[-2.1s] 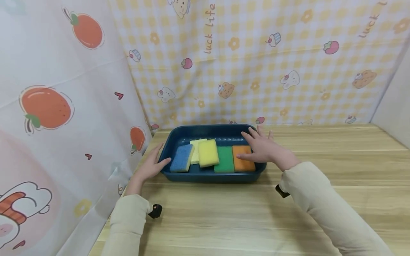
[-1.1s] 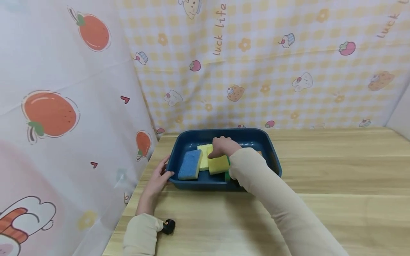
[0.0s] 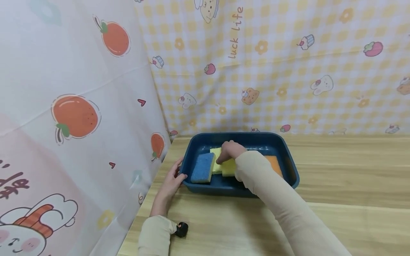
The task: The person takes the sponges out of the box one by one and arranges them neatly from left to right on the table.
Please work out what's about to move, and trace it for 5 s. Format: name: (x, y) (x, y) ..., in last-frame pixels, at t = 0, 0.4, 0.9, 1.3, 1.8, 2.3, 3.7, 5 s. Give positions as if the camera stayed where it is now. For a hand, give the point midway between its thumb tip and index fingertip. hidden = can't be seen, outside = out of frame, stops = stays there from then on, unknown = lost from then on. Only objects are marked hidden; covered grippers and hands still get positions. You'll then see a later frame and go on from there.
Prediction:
bright yellow sponge: (231, 163) (230, 162) (222, 184) (209, 212) (209, 227) stops
right hand: (219, 159) (219, 154) (208, 172) (195, 200) (197, 219) (198, 218) (198, 214) (231, 152)

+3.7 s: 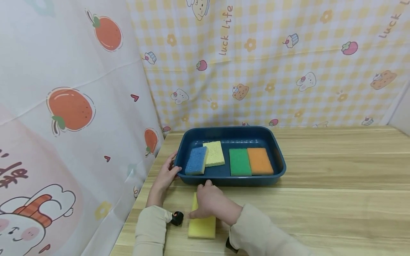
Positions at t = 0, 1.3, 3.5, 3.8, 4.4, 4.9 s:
green sponge: (240, 162) (238, 161) hidden (235, 154) (233, 168) (234, 193)
right hand: (192, 204) (223, 145) unknown

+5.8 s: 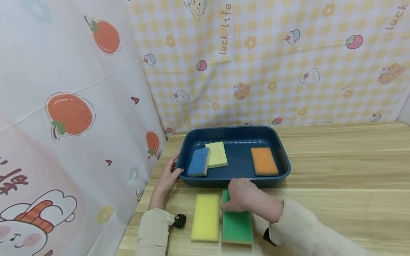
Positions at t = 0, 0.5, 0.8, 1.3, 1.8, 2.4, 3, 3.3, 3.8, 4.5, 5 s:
right hand: (227, 205) (226, 205) (225, 207) (225, 207) (224, 210) (223, 213) (204, 174) (198, 152) (194, 150) (188, 155) (188, 157)

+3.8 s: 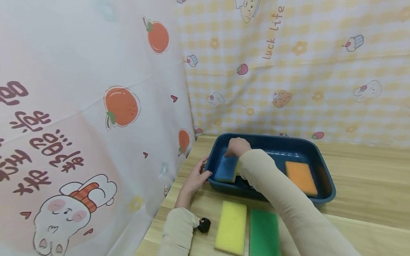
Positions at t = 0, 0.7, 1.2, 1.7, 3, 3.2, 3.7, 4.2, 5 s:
blue sponge: (227, 168) (225, 170) (225, 171) (232, 160) (313, 232) (311, 238) (304, 243) stops
right hand: (226, 154) (219, 158) (219, 161) (224, 150) (300, 211) (300, 219) (293, 227) (290, 231) (292, 238)

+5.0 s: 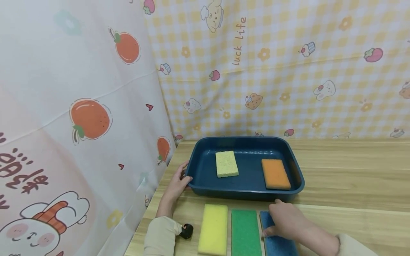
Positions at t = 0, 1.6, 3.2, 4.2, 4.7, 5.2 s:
orange sponge: (276, 174) (274, 174) hidden (317, 197) (329, 229) (319, 235)
right hand: (266, 230) (264, 158) unknown

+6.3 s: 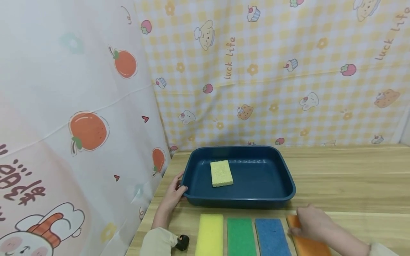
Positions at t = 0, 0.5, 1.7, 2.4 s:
orange sponge: (309, 238) (307, 229) stops

